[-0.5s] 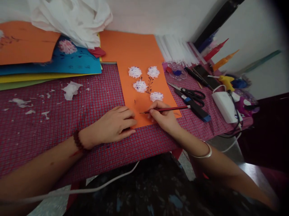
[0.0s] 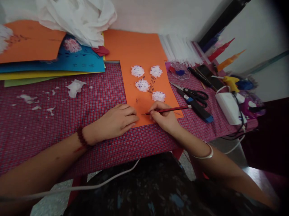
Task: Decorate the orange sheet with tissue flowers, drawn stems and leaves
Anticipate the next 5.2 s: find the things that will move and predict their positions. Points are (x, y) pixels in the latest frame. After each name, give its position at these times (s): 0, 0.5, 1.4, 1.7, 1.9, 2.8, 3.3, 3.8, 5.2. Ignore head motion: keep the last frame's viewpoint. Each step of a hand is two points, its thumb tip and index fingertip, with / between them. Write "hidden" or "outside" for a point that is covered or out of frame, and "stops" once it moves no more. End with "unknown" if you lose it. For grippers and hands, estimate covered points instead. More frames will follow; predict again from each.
red pencil: (167, 110) (171, 114) (167, 117) (165, 117) (165, 118) (168, 116) (166, 118) (167, 117) (197, 126)
left hand: (136, 124)/(138, 122) (134, 124)/(138, 122) (135, 123)/(139, 121) (135, 123)/(139, 121) (135, 123)/(139, 121) (135, 123)/(139, 120) (135, 123)/(139, 121) (135, 123)/(138, 120) (117, 78)/(116, 82)
right hand: (151, 112)/(151, 113) (153, 111)/(151, 114) (151, 115)/(150, 117) (150, 116)/(149, 118) (150, 116)/(150, 118) (152, 115)/(151, 118) (151, 117)/(152, 120) (152, 116)/(152, 118) (186, 117)/(181, 112)

